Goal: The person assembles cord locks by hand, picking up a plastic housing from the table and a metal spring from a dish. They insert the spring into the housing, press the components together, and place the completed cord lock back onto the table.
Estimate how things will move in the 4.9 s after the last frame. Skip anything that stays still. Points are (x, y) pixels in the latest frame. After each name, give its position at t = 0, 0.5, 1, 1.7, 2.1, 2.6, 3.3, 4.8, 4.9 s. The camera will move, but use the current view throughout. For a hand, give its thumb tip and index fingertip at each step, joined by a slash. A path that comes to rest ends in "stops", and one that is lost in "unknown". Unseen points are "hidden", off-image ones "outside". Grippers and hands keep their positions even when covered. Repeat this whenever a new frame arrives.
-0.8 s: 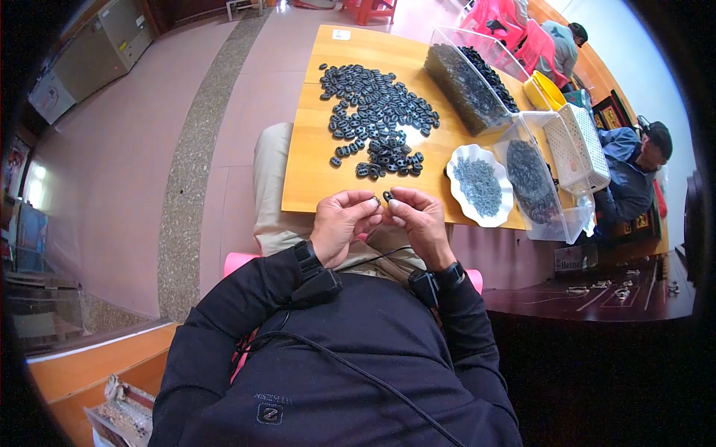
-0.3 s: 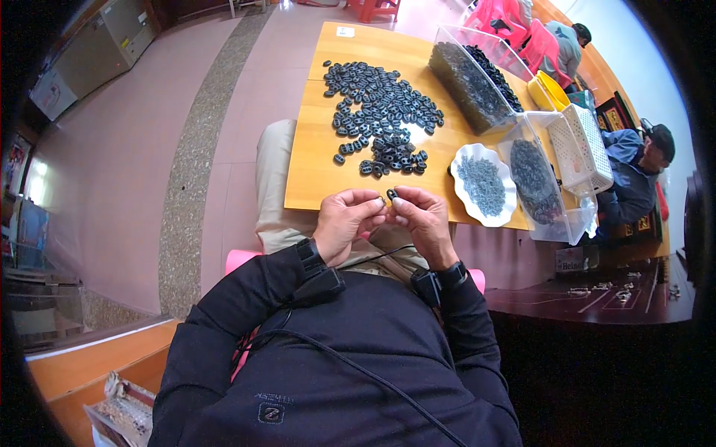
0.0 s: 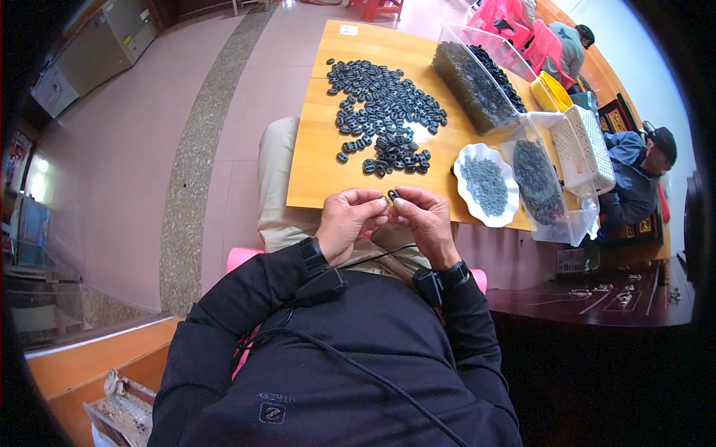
black plastic cord lock housing: (393, 194) (391, 198) (392, 199) (395, 201) (388, 207) (412, 208) hidden hidden hidden
left hand: (380, 202)/(381, 197) (381, 202)/(382, 199) (383, 202)/(383, 199) (390, 205)/(391, 199) (382, 206)/(385, 205) (391, 208)/(395, 209) stops
right hand: (399, 200)/(395, 191) (399, 204)/(393, 195) (398, 205)/(393, 196) (402, 209)/(394, 199) (387, 215)/(389, 200) (417, 213)/(419, 203) (566, 155)/(570, 150) (425, 164)/(424, 156) (422, 165)/(421, 156)

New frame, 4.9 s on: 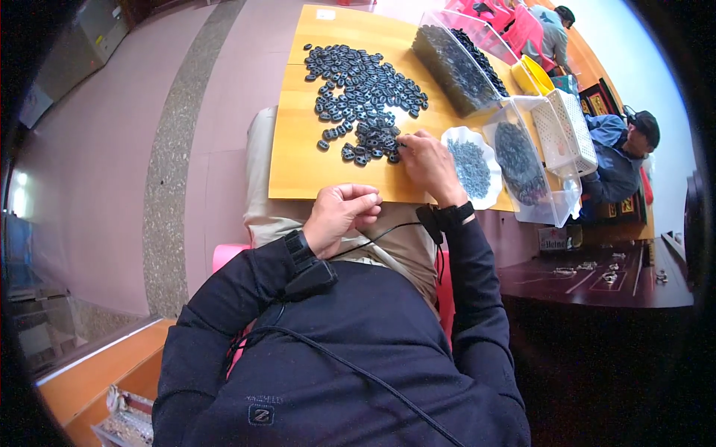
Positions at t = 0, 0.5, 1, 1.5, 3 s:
right hand: (404, 150)/(403, 141) (399, 151)/(399, 147) (405, 150)/(406, 149) (407, 184)/(408, 182) (468, 168)/(469, 170)

